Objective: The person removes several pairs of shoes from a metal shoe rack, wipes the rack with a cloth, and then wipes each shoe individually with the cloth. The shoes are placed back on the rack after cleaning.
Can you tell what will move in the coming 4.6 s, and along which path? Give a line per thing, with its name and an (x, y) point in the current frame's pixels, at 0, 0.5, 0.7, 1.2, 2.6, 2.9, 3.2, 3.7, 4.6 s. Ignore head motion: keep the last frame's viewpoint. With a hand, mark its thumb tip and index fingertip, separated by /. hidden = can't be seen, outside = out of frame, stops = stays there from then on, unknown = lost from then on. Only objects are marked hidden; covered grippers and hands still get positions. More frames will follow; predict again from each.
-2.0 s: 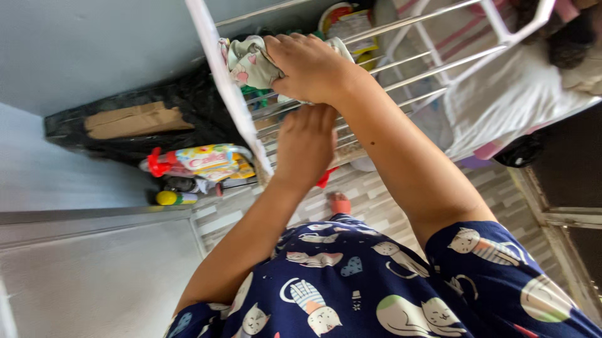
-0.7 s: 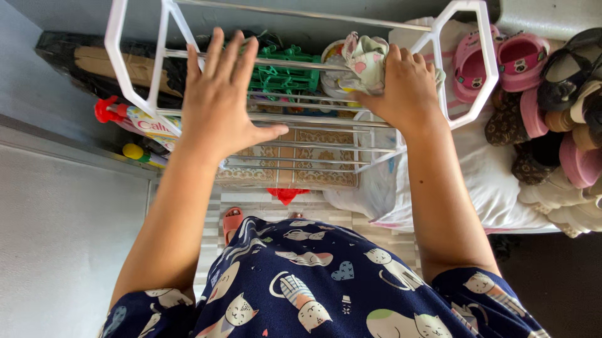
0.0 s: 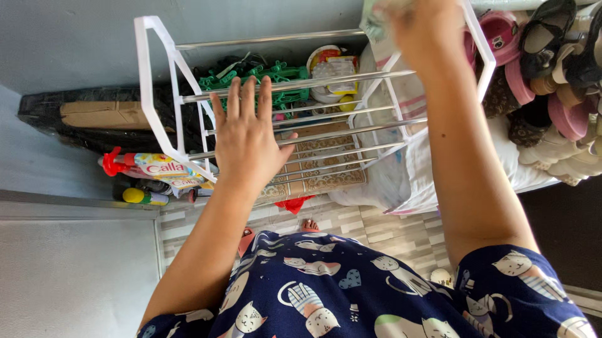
pale green floral cloth: (330, 60) (303, 49) (249, 58) (228, 60) (544, 30) (549, 66) (521, 18) (561, 52) (346, 151)
left hand: (294, 143)/(265, 77) (290, 138)/(259, 84) (294, 135)/(263, 84) (291, 134)/(264, 85) (399, 138)/(383, 59) (420, 127)/(423, 55) (418, 127)/(421, 60) (398, 136)/(401, 57) (338, 160)/(336, 87)

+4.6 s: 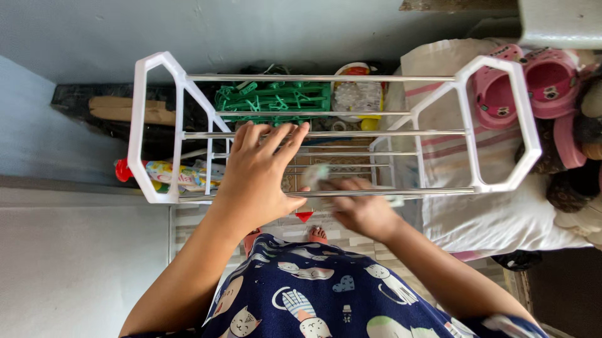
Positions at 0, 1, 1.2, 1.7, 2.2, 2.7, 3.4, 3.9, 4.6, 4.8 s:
pale green floral cloth: (325, 180) (349, 202) (366, 202) (309, 205) (307, 212) (324, 206) (368, 145) (301, 153) (246, 158) (266, 153)
left hand: (304, 196)/(306, 125) (310, 202)/(307, 135) (306, 202)/(303, 137) (265, 230)/(259, 183) (262, 227)/(280, 210) (272, 210)/(281, 197) (258, 191)/(249, 189) (258, 205)/(253, 201) (282, 204)/(275, 196) (281, 198)/(275, 191)
right hand: (335, 213)/(327, 192) (365, 219)/(353, 201) (379, 219)/(376, 200) (316, 226)/(317, 204) (259, 208)/(256, 189) (334, 228)/(333, 202) (380, 170)/(383, 142) (314, 175)/(308, 147) (260, 175)/(248, 147) (279, 170)/(271, 144)

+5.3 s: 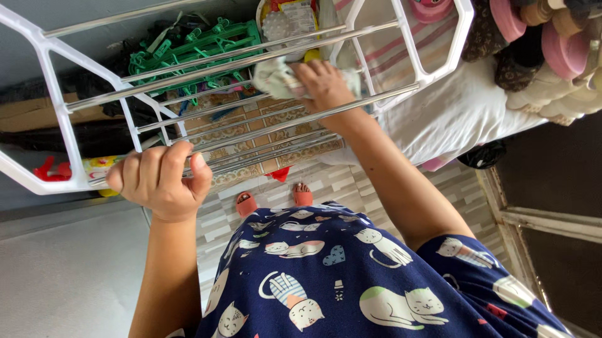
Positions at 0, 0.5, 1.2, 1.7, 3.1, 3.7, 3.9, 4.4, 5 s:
pale green floral cloth: (284, 79) (316, 60) (210, 55) (174, 78) (266, 162) (293, 158) (313, 152) (288, 160) (256, 175)
left hand: (195, 153)/(188, 149) (206, 159)/(198, 158) (183, 169)/(175, 168) (162, 184)/(144, 182) (184, 156)/(176, 147) (194, 204)/(163, 209) (196, 191)/(168, 186) (188, 192)/(185, 190) (191, 191)/(187, 186)
right hand: (299, 98)/(292, 66) (325, 71)/(332, 41) (224, 75)/(208, 43) (140, 104)/(106, 82) (274, 172)/(249, 179) (311, 162)/(292, 151) (323, 153)/(311, 139) (297, 162)/(287, 150) (234, 192)/(219, 180)

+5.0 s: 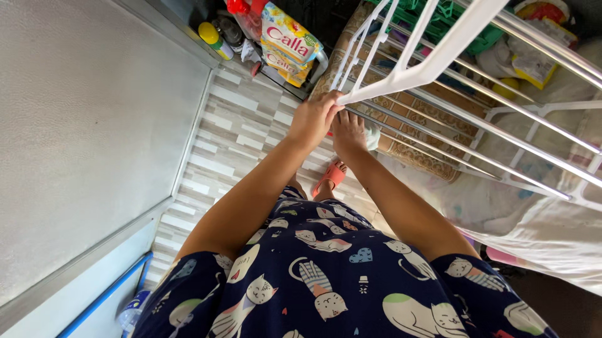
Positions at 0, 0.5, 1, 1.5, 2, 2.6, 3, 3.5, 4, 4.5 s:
pale green floral cloth: (367, 134) (367, 127) (408, 146) (463, 121) (411, 98) (356, 78) (423, 107) (446, 116) (469, 120) (398, 71)
left hand: (342, 104)/(342, 96) (333, 92)/(331, 88) (311, 79)/(307, 72) (357, 130)/(362, 101) (345, 136)/(358, 103) (341, 130)/(353, 99) (357, 134)/(374, 99) (394, 136)/(415, 86) (385, 145)/(404, 85) (381, 142)/(403, 83)
right hand: (335, 130)/(334, 110) (372, 134)/(368, 119) (412, 157)/(419, 138) (445, 132)/(471, 121) (405, 127)/(415, 101) (354, 107)/(353, 85) (421, 131)/(424, 113) (446, 141)/(460, 121) (454, 135)/(475, 119) (390, 106)/(398, 82)

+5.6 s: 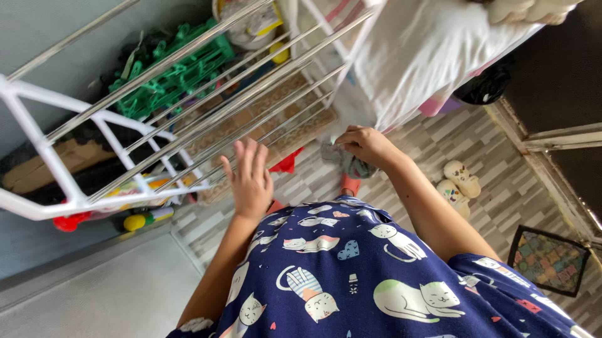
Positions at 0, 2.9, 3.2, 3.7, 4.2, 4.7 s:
pale green floral cloth: (346, 156) (422, 37) (471, 35) (463, 41) outside (495, 23)
left hand: (265, 170)/(262, 147) outside outside (402, 23)/(417, 8) outside (404, 7)/outside
right hand: (345, 147)/(335, 139) (431, 42)/(422, 21) (487, 14)/(489, 2) (434, 24)/outside outside (466, 18)/outside

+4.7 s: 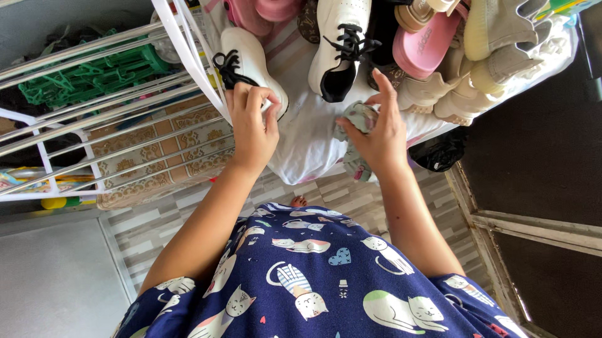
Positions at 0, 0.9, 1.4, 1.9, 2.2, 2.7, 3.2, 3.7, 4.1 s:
pale green floral cloth: (357, 136) (348, 148) (227, 184) (110, 275) (108, 267) (93, 223) (83, 274) (96, 278) (123, 270)
white sneaker with black laces: (246, 71) (264, 123) (194, 213) (73, 296) (63, 314) (64, 309) (43, 310) (48, 304) (61, 286)
left hand: (276, 105)/(274, 100) (278, 168)/(262, 157) (205, 229)/(184, 223) (79, 307)/(46, 324) (80, 323)/outside (78, 332)/outside (55, 328)/outside (55, 325)/outside (70, 307)/(59, 318)
right hand: (337, 124)/(380, 72) (371, 123)/(363, 111) (247, 185)/(223, 164) (139, 287)/(109, 283) (123, 271)/(98, 269) (95, 216)/(60, 213) (128, 269)/(88, 287) (134, 266)/(93, 283) (153, 275)/(126, 280)

